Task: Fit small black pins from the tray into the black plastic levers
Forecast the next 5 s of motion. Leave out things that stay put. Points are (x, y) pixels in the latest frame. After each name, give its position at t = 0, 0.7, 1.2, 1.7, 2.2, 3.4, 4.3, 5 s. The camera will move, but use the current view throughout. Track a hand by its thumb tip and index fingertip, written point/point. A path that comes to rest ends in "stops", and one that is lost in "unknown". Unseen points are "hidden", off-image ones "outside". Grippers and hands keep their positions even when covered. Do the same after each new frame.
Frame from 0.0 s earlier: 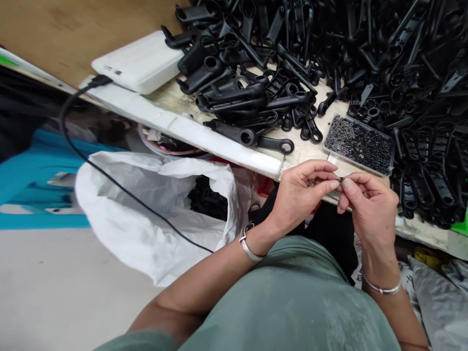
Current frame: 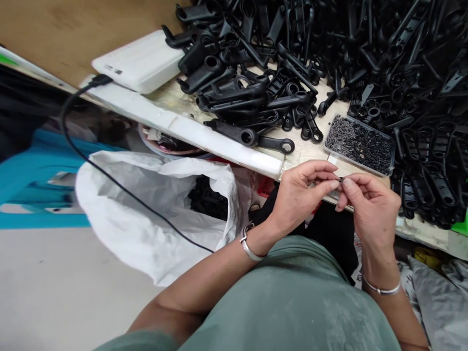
small black pin: (341, 179) (341, 187) (352, 189) (343, 187) (344, 188) (342, 191) hidden hidden
left hand: (338, 184)/(336, 171) (334, 189)/(343, 179) (327, 183)/(333, 185) (327, 185)/(334, 187) (341, 187)/(341, 192) (335, 190)/(335, 189) (321, 186)/(321, 194) (323, 191)/(336, 190)
right hand: (342, 179)/(341, 182) (343, 189)/(342, 188) (353, 189)/(352, 191) (345, 187)/(342, 190) (344, 190)/(343, 192) (343, 193)/(342, 193) (342, 191)/(339, 195) (344, 187)/(341, 196)

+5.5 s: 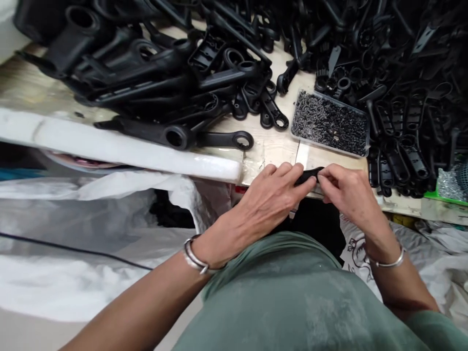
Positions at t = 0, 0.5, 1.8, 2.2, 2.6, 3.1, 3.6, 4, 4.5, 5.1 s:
black plastic lever: (307, 175) (324, 178) (376, 151) hidden hidden hidden hidden hidden hidden hidden
black plastic lever: (273, 110) (273, 110) (273, 110) (273, 110) (276, 111) (272, 132) (275, 135) (307, 165) stops
black plastic lever: hidden hidden hidden hidden hidden hidden (265, 132) (271, 135) (270, 139) (268, 149)
black plastic lever: (288, 76) (288, 76) (288, 76) (288, 76) (288, 76) (288, 76) (288, 76) (288, 76) (288, 76) (288, 55)
left hand: (293, 184)/(308, 182) (298, 192)/(327, 183) (323, 190)/(332, 171) (239, 132)/(247, 139) (271, 116)/(275, 133) (252, 143)/(260, 155) (246, 144)/(261, 154) (250, 144)/(267, 146) (241, 141)/(260, 146) (288, 85)/(284, 97)
right hand: (319, 178)/(316, 185) (340, 180)/(330, 168) (399, 135)/(393, 115) (408, 98)/(400, 92) (409, 102)/(410, 90) (305, 167)/(299, 157) (288, 158)/(284, 160) (331, 181)/(321, 182) (337, 181)/(325, 184) (333, 181)/(325, 177)

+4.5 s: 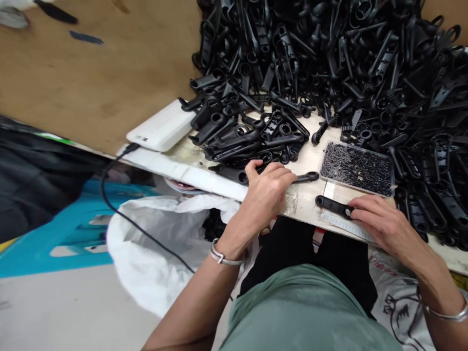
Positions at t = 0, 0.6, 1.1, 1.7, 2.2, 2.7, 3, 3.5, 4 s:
black plastic lever: (334, 206) (346, 217) stops
black plastic lever: (320, 132) (320, 120) (292, 125) (295, 174) stops
left hand: (282, 180)/(295, 184) (319, 139)/(316, 146) (307, 143)/(313, 153) (326, 193)/(323, 197) (335, 203)/(330, 201) (331, 164)/(331, 176) (324, 160)/(322, 171) (323, 159)/(322, 168) (327, 161)/(326, 171)
right hand: (361, 218)/(349, 220) (357, 217)/(349, 213) (366, 220)/(357, 215) (380, 194)/(374, 189) (364, 180)/(361, 183) (378, 175)/(372, 173) (376, 180)/(373, 181) (373, 185)/(370, 186) (366, 190)/(364, 191)

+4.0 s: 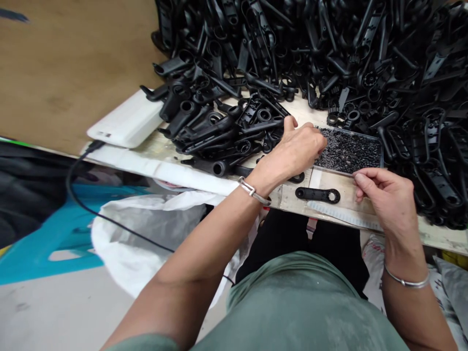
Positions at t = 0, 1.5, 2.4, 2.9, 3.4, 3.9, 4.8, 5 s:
black plastic lever: (317, 195) (317, 195) (317, 195) (317, 195) (317, 195) (325, 196) stops
small black pin: hidden (343, 181) (343, 190) (342, 190) (341, 191) (348, 187) (334, 197) hidden
left hand: (313, 147)/(313, 158) (337, 184)/(340, 177) (342, 192)/(336, 182) (344, 193)/(336, 182) (340, 194)/(337, 185) (323, 193)/(334, 183) (315, 203)/(317, 204) (315, 202)/(318, 204)
right hand: (354, 176)/(352, 177) (347, 184)/(352, 178) (347, 195)/(348, 188) (340, 194)/(346, 189) (340, 193)/(340, 191) (346, 188)/(347, 187) (338, 201)/(334, 203) (334, 203)/(333, 208)

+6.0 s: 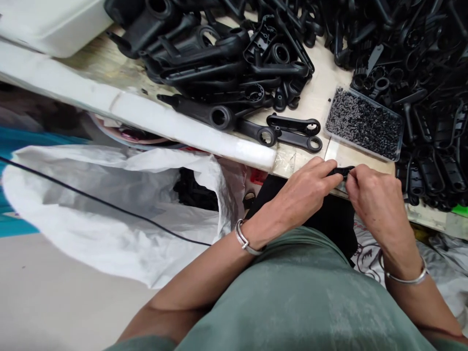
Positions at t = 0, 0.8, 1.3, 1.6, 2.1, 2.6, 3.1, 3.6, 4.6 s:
black plastic lever: (339, 173) (349, 171) (348, 179) (360, 184) (397, 176) (400, 177) hidden hidden (401, 189)
black plastic lever: (298, 139) (298, 139) (298, 139) (298, 139) (298, 139) (298, 139) (315, 145) (322, 156) (323, 157)
left hand: (326, 179)/(336, 186) (324, 179)/(353, 176) (319, 190)/(348, 186) (349, 201)/(363, 192) (299, 149)/(306, 146) (293, 141)/(290, 152) (302, 138)/(305, 149) (320, 131)/(318, 144) (350, 134)/(351, 146)
right hand: (353, 176)/(348, 184) (368, 174)/(363, 162) (366, 181)/(362, 163) (376, 178)/(370, 166) (406, 161)/(400, 150) (410, 162)/(402, 156) (382, 154)/(373, 149) (358, 135)/(354, 135) (381, 142)/(379, 136)

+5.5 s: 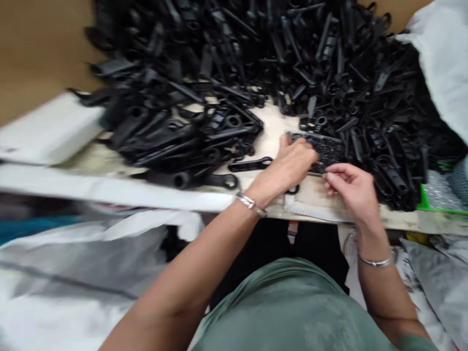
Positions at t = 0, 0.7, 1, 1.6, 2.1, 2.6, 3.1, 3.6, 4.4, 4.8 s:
small black pin: hidden hidden (309, 174) (309, 177) (309, 179) (304, 188) (304, 194) stops
left hand: (305, 161)/(306, 171) (315, 156)/(314, 154) (306, 169)/(299, 163) (309, 182)/(302, 176) (302, 185)/(312, 182) (269, 193)/(274, 192) (283, 194)/(286, 194) (282, 196)/(294, 202) (282, 195)/(296, 200) (275, 197)/(293, 192)
right hand: (322, 174)/(323, 172) (320, 179)/(321, 177) (311, 179)/(317, 176) (308, 182)/(312, 180) (312, 184)/(307, 182) (307, 190)/(304, 193) (308, 195)/(305, 198) stops

